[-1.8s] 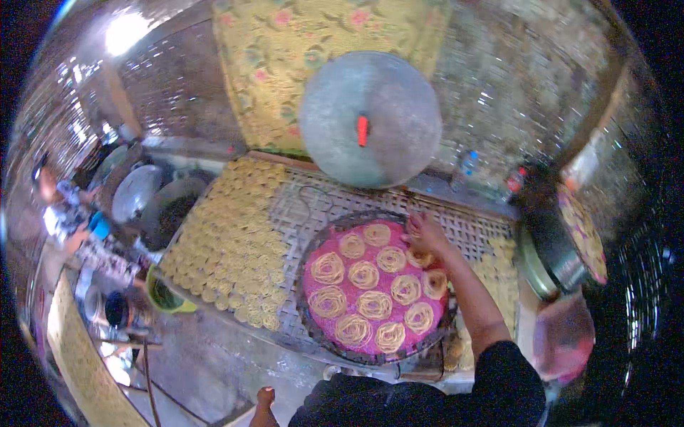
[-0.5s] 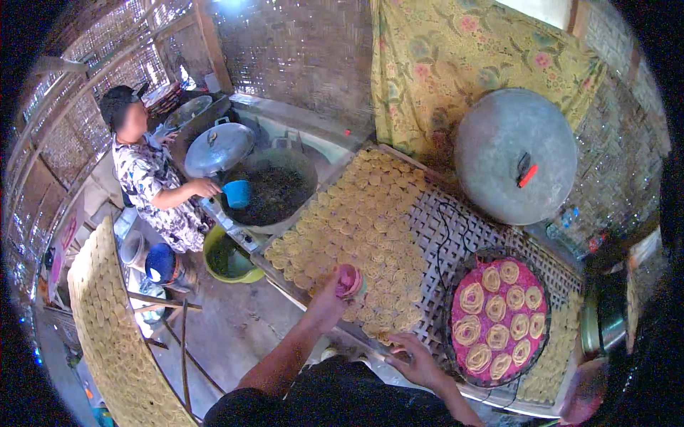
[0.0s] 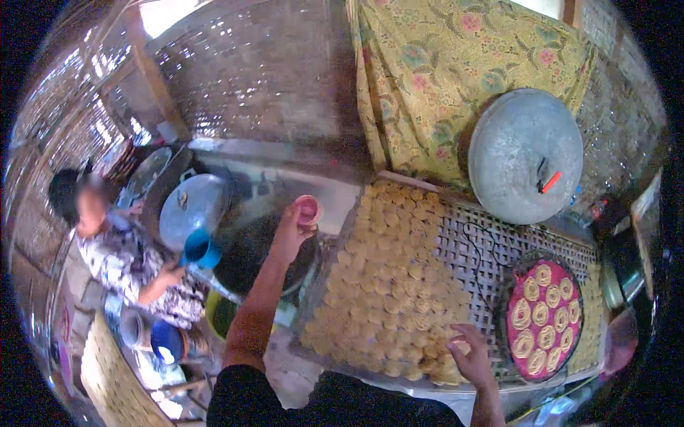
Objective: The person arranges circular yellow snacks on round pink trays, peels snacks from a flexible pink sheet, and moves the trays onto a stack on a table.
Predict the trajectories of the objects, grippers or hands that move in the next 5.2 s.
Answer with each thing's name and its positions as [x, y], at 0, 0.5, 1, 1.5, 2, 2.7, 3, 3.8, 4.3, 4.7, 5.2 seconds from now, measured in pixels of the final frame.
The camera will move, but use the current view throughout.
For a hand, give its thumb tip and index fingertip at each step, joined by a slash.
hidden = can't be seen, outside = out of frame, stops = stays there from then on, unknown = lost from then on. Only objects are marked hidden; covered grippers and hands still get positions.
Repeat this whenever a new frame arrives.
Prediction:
small pink plastic cup: [307, 209] [347, 166] [349, 163] hidden hidden [371, 164] stops
pink mesh sheet with large snack coils: [544, 318] [544, 318] [544, 318] [544, 318] [544, 318] [544, 318] [537, 319] [562, 317] [660, 255] [649, 245] [644, 262]
left hand: [297, 205]/[304, 206] [344, 160]/[348, 159] [348, 158]/[350, 160] [317, 166]/[321, 163] [264, 263]/[261, 244] [490, 313]/[491, 307] [502, 291]/[501, 286] [541, 275]/[537, 271] [652, 196]/[650, 194] [639, 197]/[636, 199] [631, 209]/[629, 208]
right hand: [448, 346]/[452, 331] [418, 376]/[431, 363] [417, 394]/[429, 390] [467, 386]/[471, 383] [549, 380]/[550, 377] [566, 333]/[568, 336] [564, 335]/[565, 337] [586, 330]/[584, 328] unknown

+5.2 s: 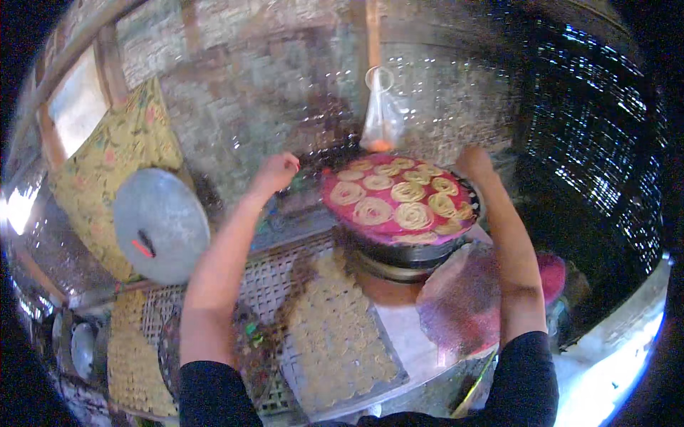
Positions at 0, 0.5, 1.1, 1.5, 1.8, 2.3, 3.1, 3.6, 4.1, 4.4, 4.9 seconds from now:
round woven bamboo tray: [227, 354] [214, 364] [212, 357] [414, 410] outside [485, 384] [473, 314] [473, 323] [469, 330] stops
bright green plastic cup: hidden hidden hidden [248, 339] [248, 339] [248, 339] [248, 339] [248, 339] [247, 336] [281, 322] [173, 324]
blue plastic cup: hidden hidden hidden [179, 402] [179, 402] [179, 402] [179, 402] [179, 402] [184, 397] [164, 392] [160, 384]
left hand: [291, 172]/[291, 172] [140, 346]/[135, 337] [158, 390]/[157, 382] [167, 384]/[171, 368] [244, 410]/[246, 398] outside outside outside/[220, 423] [199, 403]/[173, 385] [178, 399]/[162, 379] [172, 390]/[156, 374]
right hand: [451, 162]/[458, 160] [271, 346]/[278, 339] [262, 347]/[266, 340] outside unknown

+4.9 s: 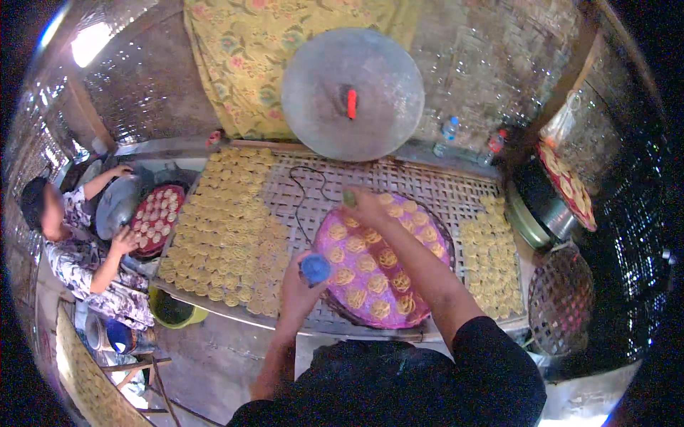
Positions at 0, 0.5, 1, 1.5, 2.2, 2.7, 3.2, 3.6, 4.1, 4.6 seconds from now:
purple mesh sheet with small snacks: [382, 259] [382, 259] [382, 259] [382, 259] [382, 259] [381, 260] [381, 261] [383, 262] [380, 260] [282, 241]
bright green plastic cup: [349, 197] [329, 218] [401, 279] [534, 259] stops
blue plastic cup: [314, 269] [308, 277] [384, 282] hidden hidden hidden hidden hidden hidden hidden
orange-pink plastic cup: [347, 210] [327, 228] hidden hidden hidden hidden hidden hidden hidden hidden
left hand: [329, 279]/[307, 254] [322, 287]/[294, 261] [390, 299]/[372, 258] [351, 270]/[343, 252] [308, 288]/[305, 280] [314, 246]/[309, 238] [320, 227]/[316, 225] [325, 223]/[323, 221] [329, 222]/[325, 221] [203, 228]/[200, 229]
right hand: [342, 206]/[346, 188] [327, 226]/[328, 208] [387, 295]/[399, 271] [526, 261]/[540, 258] [444, 248]/[446, 245] [442, 242]/[445, 240] [453, 258]/[455, 259] [448, 271]/[452, 273] [445, 263]/[446, 264] [342, 206]/[341, 208]

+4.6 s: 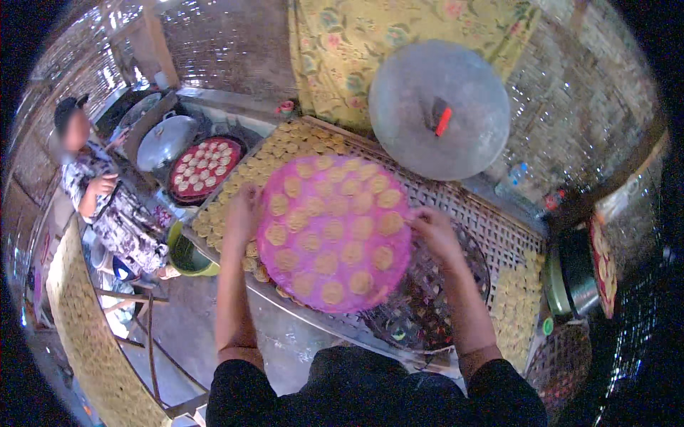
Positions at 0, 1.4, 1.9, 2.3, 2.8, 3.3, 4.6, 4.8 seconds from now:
round woven bamboo tray: [427, 283] [427, 283] [427, 283] [427, 283] [427, 283] [427, 283] [558, 381] [552, 374]
purple mesh sheet with small snacks: [333, 232] [292, 230] stops
large metal lid with red handle: [439, 110] [327, 112] [200, 160] [182, 191] [197, 165] stops
left hand: [259, 195]/[255, 194] [228, 354]/[228, 356] [227, 378]/[229, 381] [223, 370]/[225, 374] [212, 350]/[213, 353] [224, 322]/[223, 324] [327, 342]/[323, 338] [320, 346]/[315, 342]
right hand: [408, 220]/[406, 220] [324, 52]/[315, 79] [163, 105]/[161, 124] [144, 130]/[142, 143] [117, 161]/[119, 160] [431, 307]/[442, 303] outside [536, 419]/[532, 417]

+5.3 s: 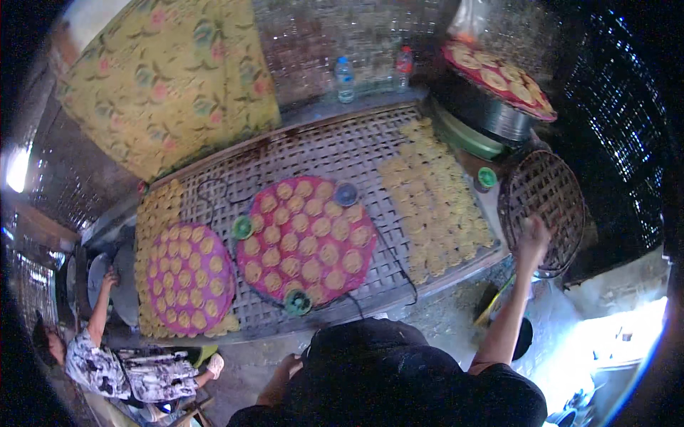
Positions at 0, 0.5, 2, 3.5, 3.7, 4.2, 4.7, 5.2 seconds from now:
dark blue plastic cup: [345, 194] [345, 191] [257, 200] hidden hidden hidden hidden hidden
light green plastic cup: [243, 227] [243, 227] [252, 213] hidden hidden hidden hidden hidden
teal green plastic cup: [297, 303] [297, 303] [297, 303] [437, 247] [493, 207] [489, 168] stops
left hand: [306, 359]/[302, 357] [286, 356]/[286, 357] [293, 382]/[296, 385] [278, 359]/[274, 359] [278, 352]/[274, 354] [307, 349]/[309, 351] [250, 360]/[247, 358] [245, 248]/[237, 235]
right hand: [525, 225]/[530, 219] [339, 200]/[338, 181] [250, 217]/[248, 199] [444, 246]/[433, 234] [483, 206]/[495, 197] [481, 171]/[493, 152] [360, 204]/[359, 199] [390, 251]/[393, 252]

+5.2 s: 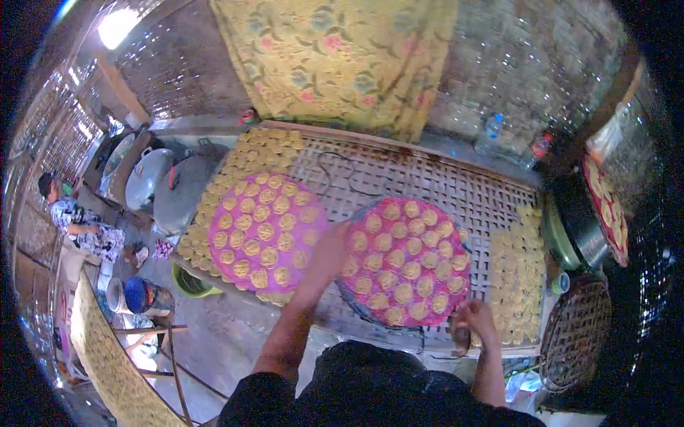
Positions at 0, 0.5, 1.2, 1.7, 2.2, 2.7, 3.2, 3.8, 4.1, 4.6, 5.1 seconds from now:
red-pink mesh sheet with small snacks: [404, 262] [405, 265] [404, 296] [403, 296] [403, 296] [404, 296] [409, 296] [412, 295] [420, 264] [376, 127] [370, 188]
wire-handled steamer rack with blue mesh: [400, 268] [397, 271] [394, 299] stops
left hand: [352, 240]/[349, 223] [355, 233]/[346, 224] [326, 321]/[329, 312] [360, 239]/[358, 237] [362, 242]/[359, 234] [365, 242]/[363, 237] [377, 254]/[374, 248] [374, 248]/[371, 244] [364, 206]/[361, 202] [289, 143]/[292, 142] [277, 246]/[276, 235]
right hand: [461, 306]/[461, 308] [455, 309]/[454, 307] [468, 307]/[471, 305] [469, 301]/[470, 302] [471, 301]/[473, 298] [471, 299]/[473, 297] [469, 300]/[468, 300] [482, 297]/[481, 294] [502, 259]/[501, 256] [458, 158]/[456, 152] [422, 202]/[431, 203]

